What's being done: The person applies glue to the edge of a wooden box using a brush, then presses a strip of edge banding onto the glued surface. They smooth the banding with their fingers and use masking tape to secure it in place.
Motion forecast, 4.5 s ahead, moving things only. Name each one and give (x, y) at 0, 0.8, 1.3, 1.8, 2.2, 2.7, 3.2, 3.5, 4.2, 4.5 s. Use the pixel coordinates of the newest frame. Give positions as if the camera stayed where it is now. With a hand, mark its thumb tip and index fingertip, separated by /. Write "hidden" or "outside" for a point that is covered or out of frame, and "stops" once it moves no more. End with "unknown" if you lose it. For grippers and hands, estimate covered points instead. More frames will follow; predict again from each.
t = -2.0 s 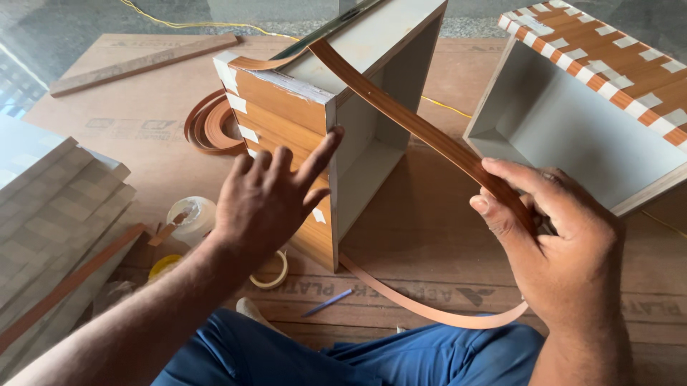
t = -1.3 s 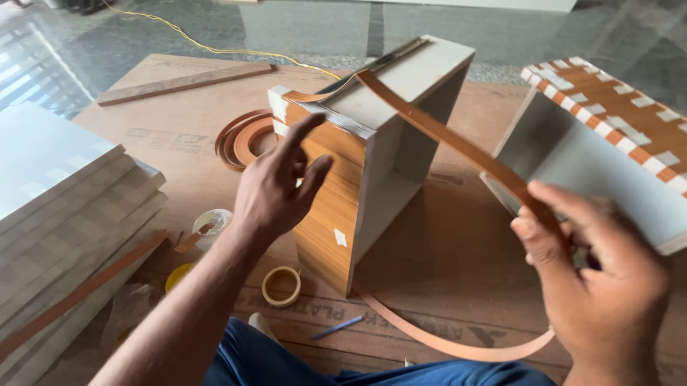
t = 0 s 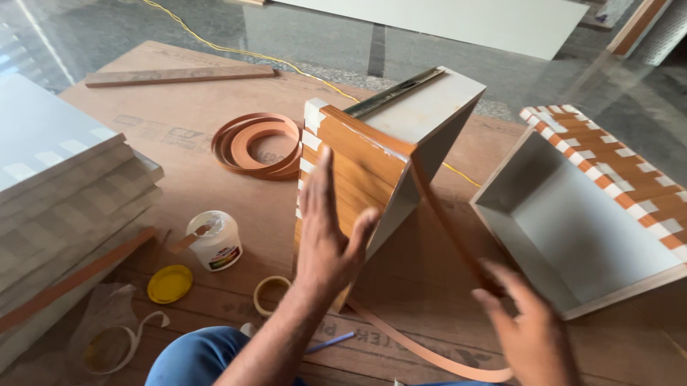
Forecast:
wood-front drawer box with metal slide: (376, 177) (370, 179) (369, 191) (334, 185) stops
long brown edge banding strip: (478, 268) (446, 262) (455, 276) stops
cream masking tape roll: (274, 296) (274, 296) (274, 296) (274, 296) (274, 296) (274, 296) (259, 285) (278, 235) (273, 229) (284, 192)
left hand: (372, 209)/(320, 153) (333, 214)/(288, 174) (335, 232)/(289, 193) outside/(392, 359) outside/(397, 375) (304, 290)/(297, 295) (281, 294)/(279, 289) (280, 251)/(275, 245) (291, 249)/(297, 244) (295, 209)/(302, 211)
right hand: (475, 290)/(487, 259) (437, 277)/(455, 261) (430, 211)/(484, 155) (426, 359)/(410, 303) (436, 360)/(407, 325) (388, 331)/(392, 314) (350, 154)/(347, 118) (340, 176)/(351, 129) (300, 220)/(316, 202) (314, 160)/(329, 164)

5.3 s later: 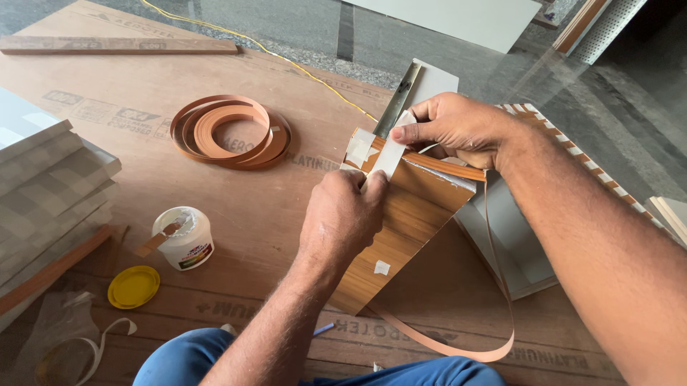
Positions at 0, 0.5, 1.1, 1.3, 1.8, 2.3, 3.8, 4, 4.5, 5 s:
cream masking tape roll: (360, 184) hidden hidden hidden hidden (392, 352) (383, 218) (384, 225) hidden hidden
left hand: (381, 172)/(376, 208) (384, 176)/(369, 218) (384, 177)/(369, 219) (382, 176)/(369, 219) (379, 174)/(368, 214) (401, 318)/(399, 328) (401, 196)/(391, 235) (402, 197)/(392, 235) (403, 198)/(394, 237) (396, 202)/(391, 231)
right hand: (395, 135)/(394, 138) (397, 142)/(395, 158) (396, 150)/(400, 151) (387, 136)/(401, 154) (374, 171)/(402, 163) (381, 183)/(403, 157) (418, 157)/(416, 170) (424, 162)/(422, 160) (401, 175)/(419, 170) (391, 185)/(429, 175)

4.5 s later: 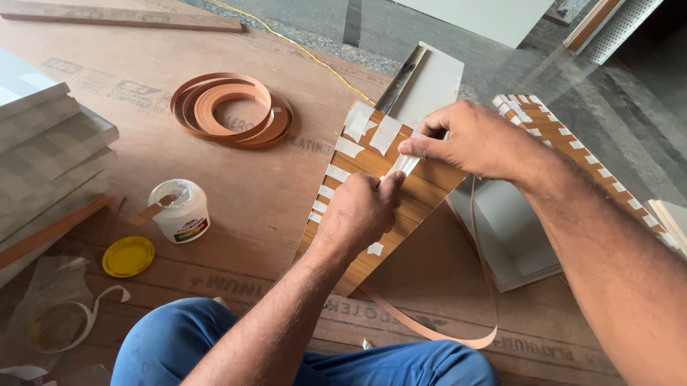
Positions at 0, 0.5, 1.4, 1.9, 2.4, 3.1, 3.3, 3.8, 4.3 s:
long brown edge banding strip: (486, 270) (486, 270) (477, 258) (416, 252) (466, 207) (469, 244) (468, 248) (479, 264) (479, 264)
cream masking tape roll: hidden hidden (324, 298) (320, 306) (322, 306) (321, 307) (322, 308) (351, 279) (426, 227)
left hand: (402, 174)/(390, 213) (395, 181)/(389, 210) (339, 299)/(331, 312) (343, 310)/(331, 320) (346, 315)/(336, 317) (347, 317)/(337, 321) (347, 319)/(337, 322) (373, 311)/(368, 287) (450, 245)/(430, 261)
right hand: (400, 151)/(419, 149) (391, 161)/(429, 154) (450, 185)/(464, 149) (411, 265)/(420, 258) (443, 206)/(481, 171) (454, 168)/(458, 154) (455, 169)/(461, 153) (468, 188)/(485, 171) (482, 185)/(486, 183)

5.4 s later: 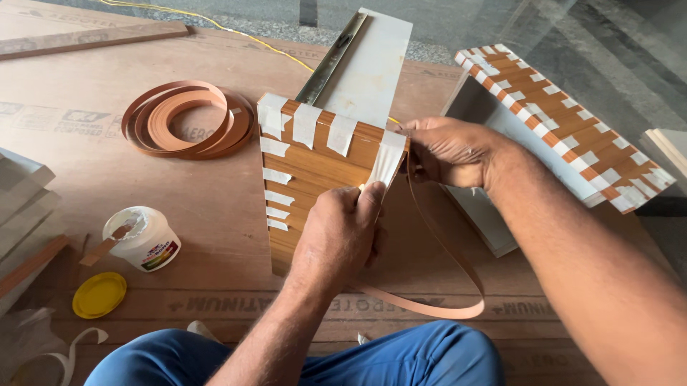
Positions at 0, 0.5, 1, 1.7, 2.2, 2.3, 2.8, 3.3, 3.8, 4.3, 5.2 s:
long brown edge banding strip: (445, 241) (445, 241) (445, 241) (445, 241) (445, 241) (445, 241) (450, 245) (415, 204) (401, 228) (444, 231) (444, 231)
cream masking tape roll: (362, 193) (360, 193) (358, 194) (358, 197) (351, 264) (350, 275) (345, 321) (315, 327) (319, 332) (341, 281) (328, 183)
left hand: (379, 184)/(378, 228) (377, 184)/(378, 226) (379, 182)/(379, 224) (379, 184)/(380, 223) (377, 171)/(376, 216) (374, 166)/(375, 213) (356, 296)/(353, 326) (341, 328)/(330, 331) (351, 343)/(335, 327) (362, 325)/(358, 293) (338, 179)/(344, 213)
right hand: (395, 127)/(388, 142) (386, 164)/(372, 174) (416, 152)/(405, 135) (395, 148)/(391, 145) (371, 159)/(384, 154) (370, 160)/(384, 156) (371, 174)/(374, 160) (376, 200)/(404, 159) (366, 228)/(380, 206) (364, 298)/(376, 250) (360, 109)/(371, 111)

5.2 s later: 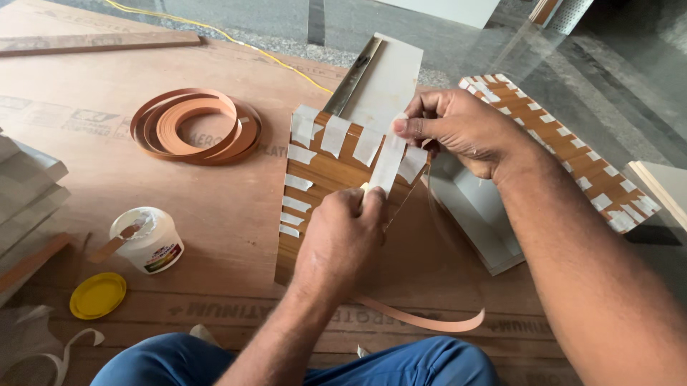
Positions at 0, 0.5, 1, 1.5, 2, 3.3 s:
wood-front drawer box with metal slide: (354, 172) (354, 172) (354, 172) (354, 172) (354, 172) (307, 164)
long brown edge banding strip: (451, 247) (451, 247) (451, 247) (451, 247) (451, 247) (385, 200)
cream masking tape roll: (365, 193) (364, 201) (360, 203) (362, 280) (236, 199) (203, 58)
left hand: (376, 190)/(376, 223) (382, 191)/(375, 233) (381, 192)/(379, 234) (386, 250)/(380, 266) (297, 213)/(258, 202) (239, 98)/(226, 81)
right hand: (399, 126)/(407, 129) (403, 150)/(402, 159) (386, 159)/(401, 153) (375, 177)/(405, 151) (419, 335)/(427, 335) (379, 260)/(388, 256)

